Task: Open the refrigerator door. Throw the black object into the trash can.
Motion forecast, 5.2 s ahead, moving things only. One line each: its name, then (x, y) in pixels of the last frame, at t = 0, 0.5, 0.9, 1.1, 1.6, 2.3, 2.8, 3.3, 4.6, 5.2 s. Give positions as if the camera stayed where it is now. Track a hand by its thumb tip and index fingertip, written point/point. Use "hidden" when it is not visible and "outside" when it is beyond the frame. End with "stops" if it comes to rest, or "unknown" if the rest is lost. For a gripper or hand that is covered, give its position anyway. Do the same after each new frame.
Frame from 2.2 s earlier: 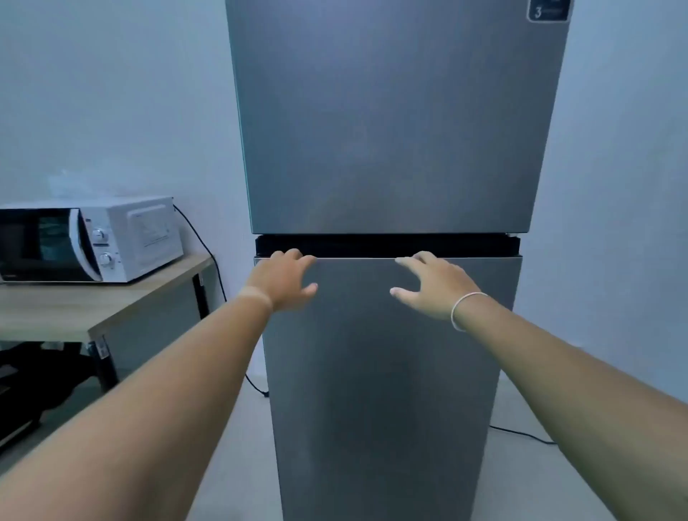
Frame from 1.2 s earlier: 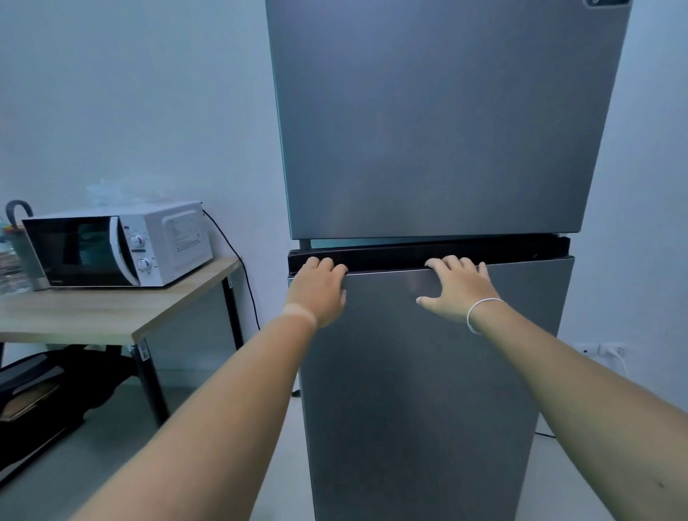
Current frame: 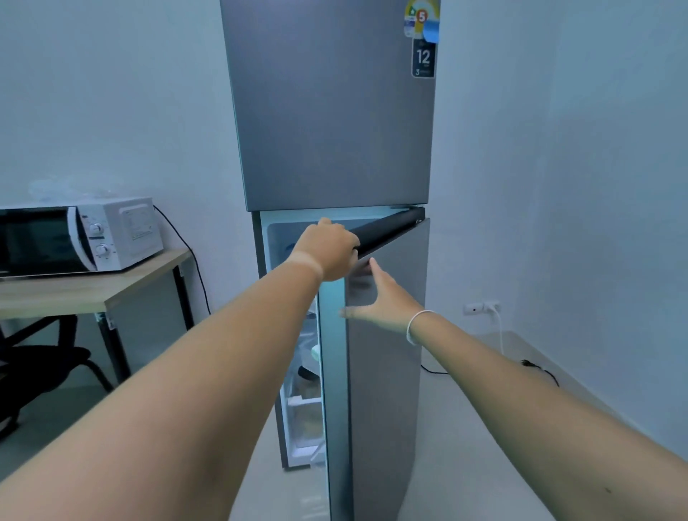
grey lower refrigerator door: (378, 376) (446, 405) (489, 388) (497, 379) (492, 372) (499, 349) stops
left hand: (353, 242)/(344, 253) (474, 250)/(459, 264) (560, 265)/(548, 258) (556, 274)/(556, 248) (477, 295)/(474, 270) (340, 315)/(339, 294) (296, 306)/(295, 292) (280, 281)/(277, 265) (276, 274)/(270, 273) (274, 282)/(273, 279)
right hand: (335, 311)/(369, 258) (438, 308)/(467, 266) (541, 307)/(560, 288) (576, 312)/(597, 287) (595, 306)/(621, 280) (393, 316)/(396, 295) (336, 312)/(340, 296) (326, 304)/(332, 292) (309, 335)/(314, 326) (304, 368)/(307, 369)

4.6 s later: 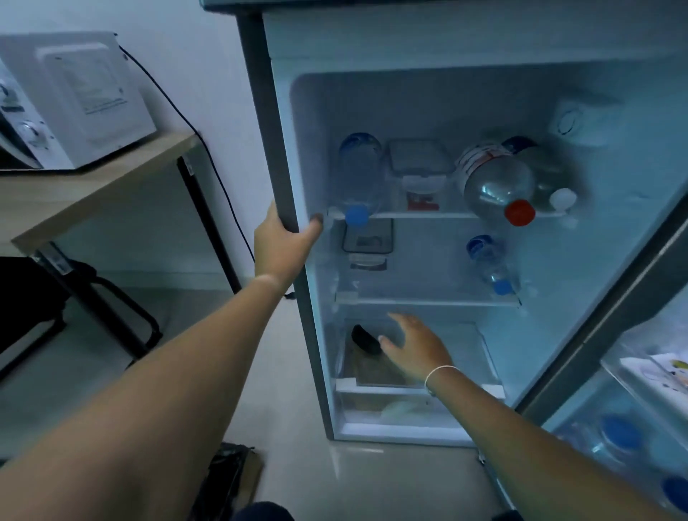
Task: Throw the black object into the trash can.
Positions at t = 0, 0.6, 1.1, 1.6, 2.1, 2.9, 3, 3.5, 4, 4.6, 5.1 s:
small black oblong object: (365, 339) (365, 339) (362, 339) (365, 345) (370, 355) (284, 429) (261, 442) (174, 510) (173, 498) hidden hidden
left hand: (319, 212)/(305, 208) (315, 226)/(313, 221) unknown
right hand: (382, 335)/(388, 310) (363, 352)/(367, 347) (355, 346)/(359, 334) (368, 355)/(365, 340) (367, 367)/(369, 349) (281, 451)/(281, 426) (256, 466)/(257, 440) outside/(169, 503) (173, 505)/(177, 490) (273, 435)/(274, 419) (408, 395)/(407, 376)

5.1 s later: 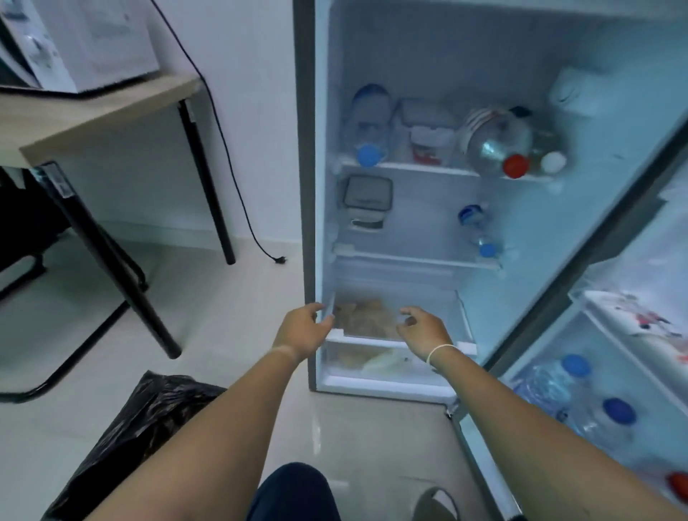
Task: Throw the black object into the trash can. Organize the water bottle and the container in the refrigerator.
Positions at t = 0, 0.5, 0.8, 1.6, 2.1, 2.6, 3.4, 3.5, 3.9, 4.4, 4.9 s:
small water bottle with blue cap and blue label: (478, 229) (478, 229) (478, 229) (478, 229) (478, 229) (478, 229) (477, 225) (477, 225) (473, 230) (472, 248) (485, 261)
left hand: (331, 317)/(321, 305) (390, 268)/(378, 251) (390, 247)/(376, 225) (382, 216)/(367, 185) (375, 223)/(362, 196) (332, 197)/(291, 150) (333, 198)/(323, 198) (332, 197)/(321, 198) (331, 198)/(322, 202) (331, 198)/(319, 195) (330, 204)/(313, 206)
right hand: (399, 326)/(399, 313) (469, 285)/(466, 267) (470, 259)/(470, 238) (468, 226)/(465, 200) (459, 246)/(459, 223) (438, 261)/(441, 246) (469, 253)/(479, 239) (475, 256)/(481, 241) (470, 251)/(492, 245) (463, 267)/(464, 273) (508, 275)/(494, 286)

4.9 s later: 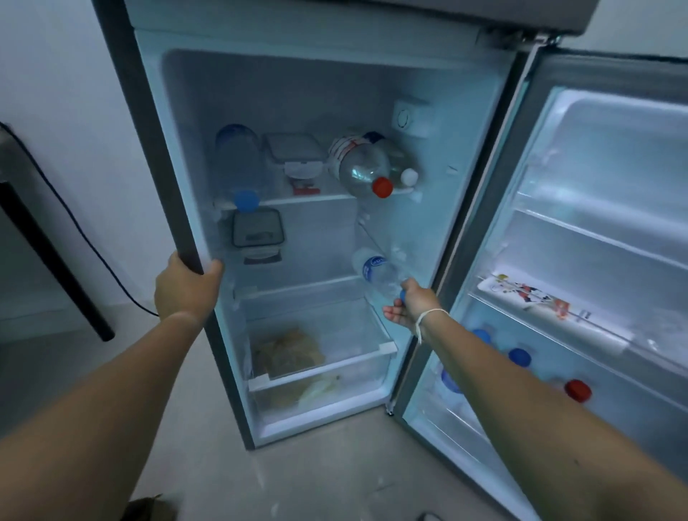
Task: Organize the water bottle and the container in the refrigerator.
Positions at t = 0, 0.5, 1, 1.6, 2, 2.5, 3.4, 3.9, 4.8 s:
small water bottle with blue cap and blue label: (380, 273) (450, 349) (634, 485) outside (630, 483) (602, 456) (605, 460) stops
clear plastic bottle with pink label: (667, 333) (667, 333) (667, 333) (667, 333) (667, 333) (667, 333) (667, 333) outside outside
left hand: (216, 259)/(196, 264) (343, 309)/(331, 315) (513, 345)/(510, 320) (623, 349)/(612, 326) (613, 341)/(591, 316) (594, 334)/(567, 309) (593, 334)/(582, 304) stops
right hand: (400, 282)/(392, 294) (478, 332)/(483, 358) outside outside (648, 453)/(651, 466) (619, 428)/(621, 421) outside outside outside

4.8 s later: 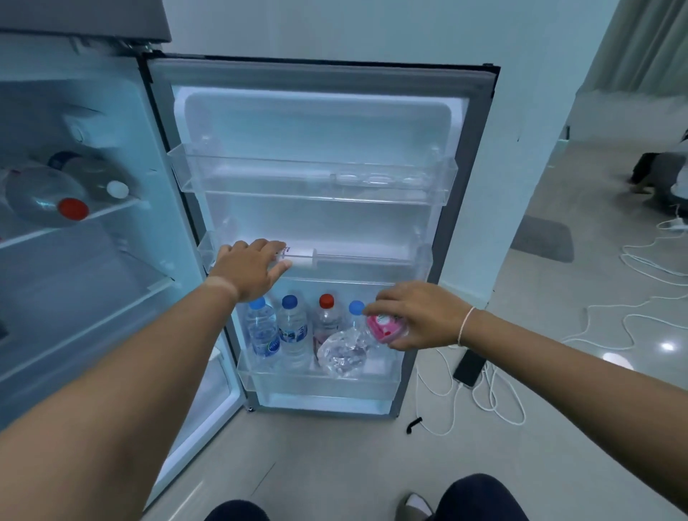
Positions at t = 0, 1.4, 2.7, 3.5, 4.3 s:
clear plastic bottle with pink label: (365, 339) (376, 339) (361, 375) (361, 375) hidden
left hand: (287, 259)/(283, 243) (290, 259)/(284, 241) (118, 279)/(98, 239) outside outside
right hand: (389, 343)/(367, 313) (377, 342)/(373, 327) (231, 310)/(225, 274) (81, 268)/(80, 236) outside

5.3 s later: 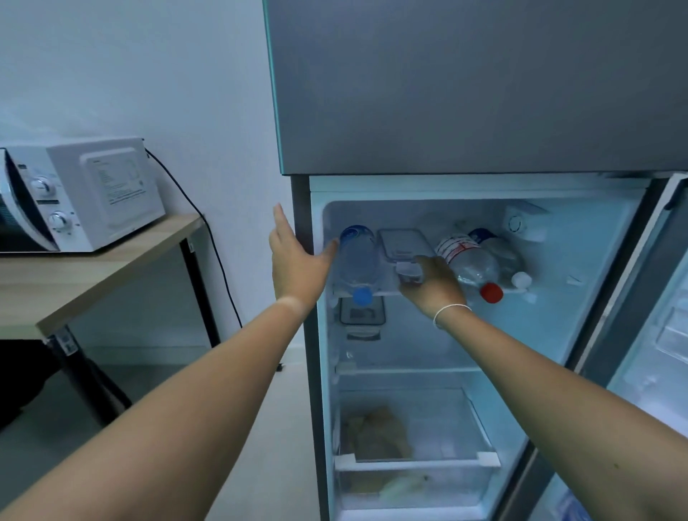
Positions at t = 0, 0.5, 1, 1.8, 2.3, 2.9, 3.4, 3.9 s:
clear lidded food container with red label: (405, 256) (402, 253) (403, 254) (413, 265) (412, 268) (422, 296) (438, 350) (437, 363)
left hand: (339, 235)/(280, 202) (327, 248)/(310, 230) (329, 247)/(309, 227) (331, 247)/(310, 228) (331, 248)/(311, 228) (341, 324)/(329, 348) (424, 353)/(422, 366) (426, 367)/(429, 377)
right hand: (402, 282)/(410, 260) (403, 273)/(403, 251) (408, 273)/(400, 248) (429, 273)/(454, 278) (425, 266)/(418, 283) (443, 305)/(436, 316) (463, 367)/(456, 377) (460, 372)/(455, 383)

